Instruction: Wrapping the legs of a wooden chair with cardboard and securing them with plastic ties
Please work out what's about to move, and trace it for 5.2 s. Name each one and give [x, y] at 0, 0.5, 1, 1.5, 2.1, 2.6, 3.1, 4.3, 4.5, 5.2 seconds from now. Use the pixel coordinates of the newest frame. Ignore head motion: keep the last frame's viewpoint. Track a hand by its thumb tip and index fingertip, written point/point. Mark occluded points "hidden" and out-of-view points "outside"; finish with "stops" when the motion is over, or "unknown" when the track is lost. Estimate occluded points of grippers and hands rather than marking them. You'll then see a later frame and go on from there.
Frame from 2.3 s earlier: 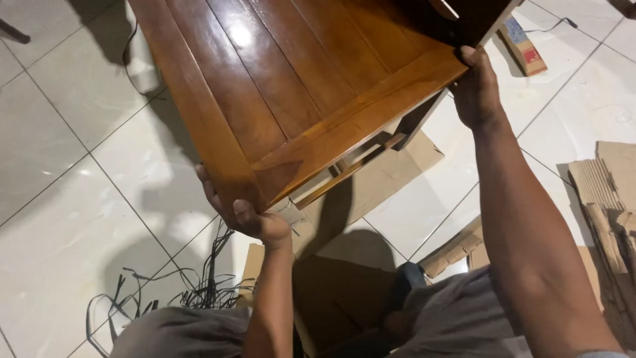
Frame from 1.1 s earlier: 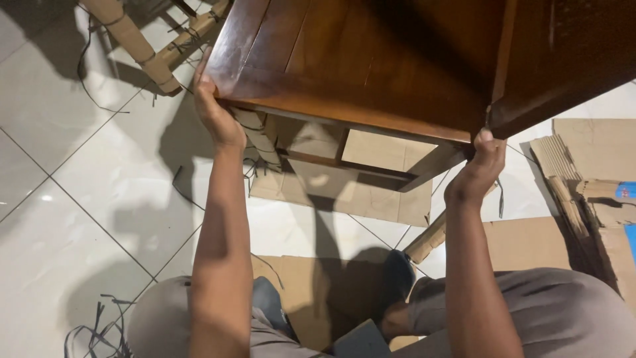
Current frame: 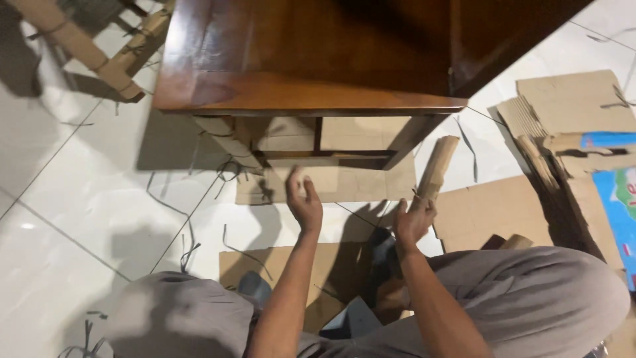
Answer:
folded cardboard strip: [433, 179] [423, 195] [389, 206] [346, 226] [327, 224] [316, 201] [319, 170] stops
left hand: [306, 176]/[300, 165] [354, 208]/[361, 202] [368, 208]/[370, 208] [353, 210]/[349, 215] [314, 200]/[315, 215] [305, 201]/[309, 200] [310, 175]/[307, 182] [269, 170]/[261, 179] [272, 172]/[263, 178] [282, 170]/[272, 170]
right hand: [401, 199]/[417, 196] [414, 226]/[415, 222] [385, 221]/[391, 222] [343, 246]/[342, 247] [334, 238]/[340, 232] [338, 218]/[334, 204] [347, 178]/[344, 169] [359, 175]/[364, 167] [360, 176]/[370, 176] [354, 170]/[360, 168]

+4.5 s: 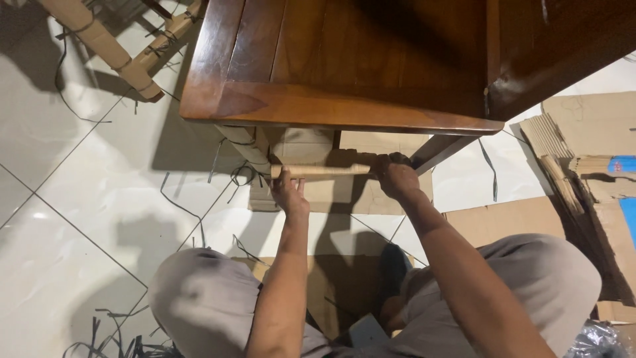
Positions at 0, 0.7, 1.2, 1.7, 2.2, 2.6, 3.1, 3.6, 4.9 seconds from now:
black plastic tie: [491, 167] [491, 167] [491, 167] [491, 167] [491, 167] [491, 167] [491, 167] [530, 150] [404, 212]
left hand: [285, 166]/[276, 171] [295, 164]/[284, 164] [328, 162]/[312, 156] [347, 167]/[349, 153] [347, 162]/[347, 157] [343, 166]/[348, 152] [393, 185]/[405, 164] [398, 247]/[405, 228] [391, 216]/[389, 213]
right hand: [375, 174]/[385, 174] [370, 168]/[376, 166] [373, 173]/[373, 172] [376, 172]/[376, 174] [367, 187]/[371, 165] [374, 211]/[374, 182] [426, 218]/[433, 203] [486, 193]/[501, 185] [393, 227]/[394, 225]

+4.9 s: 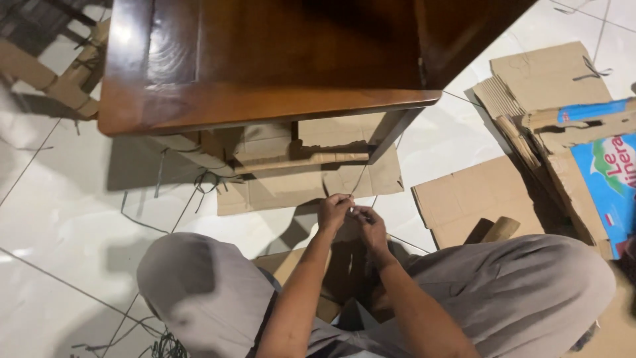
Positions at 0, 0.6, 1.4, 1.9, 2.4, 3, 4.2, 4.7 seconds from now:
black plastic tie: [354, 197] [363, 196] [356, 178] [345, 161] [344, 158] [340, 156] [343, 156] [347, 150]
left hand: [352, 200]/[350, 198] [346, 195]/[347, 189] [338, 164]/[337, 158] [341, 166]/[338, 162] [349, 166]/[345, 167] [351, 157]/[348, 165] [340, 150]/[341, 150] [345, 150]/[338, 163]
right hand: [354, 212]/[354, 209] [364, 195]/[363, 201] [354, 188]/[354, 193] [347, 153]/[348, 150] [349, 155]/[351, 157] [343, 157]/[343, 157] [344, 159]/[342, 154] [349, 154]/[350, 159]

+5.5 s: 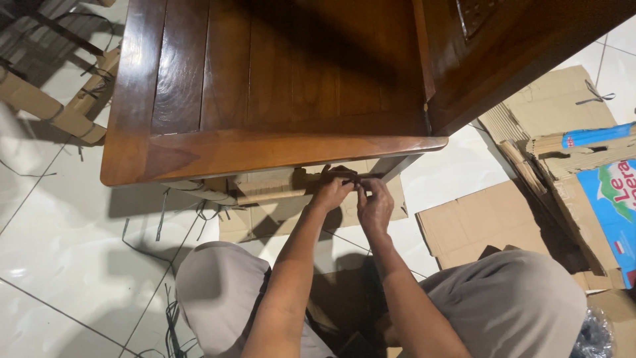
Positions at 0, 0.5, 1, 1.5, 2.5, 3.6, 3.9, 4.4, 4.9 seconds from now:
left hand: [354, 185]/[351, 187] [355, 183]/[348, 183] [350, 174]/[352, 172] [355, 184]/[351, 184] [345, 179]/[345, 184] [348, 171]/[349, 173] [344, 171]/[346, 171] [348, 169]/[348, 172] [357, 179]/[351, 178]

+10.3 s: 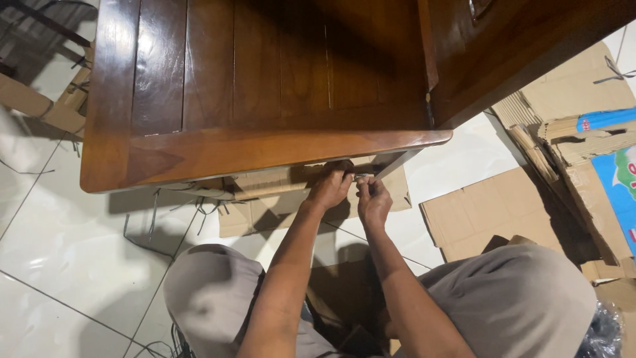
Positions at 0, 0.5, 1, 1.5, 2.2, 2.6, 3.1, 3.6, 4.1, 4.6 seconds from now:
folded cardboard strip: [303, 185] [302, 185] [302, 184] [302, 185] [301, 185] [296, 185] [315, 203] stops
black plastic tie: [355, 178] [354, 179] [354, 178] [354, 181] [354, 182] [364, 187] stops
left hand: [349, 181]/[346, 179] [347, 183]/[339, 185] [345, 182]/[341, 179] [348, 180]/[339, 185] [349, 179]/[344, 178] [346, 175]/[341, 170] [337, 183]/[337, 187] [315, 253]/[312, 258] [280, 284]/[281, 287] [256, 313]/[257, 308]
right hand: [360, 180]/[360, 184] [361, 180]/[361, 183] [359, 180]/[360, 184] [358, 188]/[356, 192] [360, 189]/[356, 193] [354, 205]/[352, 209] [339, 232]/[339, 233] [316, 246]/[317, 247] [287, 275]/[287, 274] [289, 263]/[288, 260]

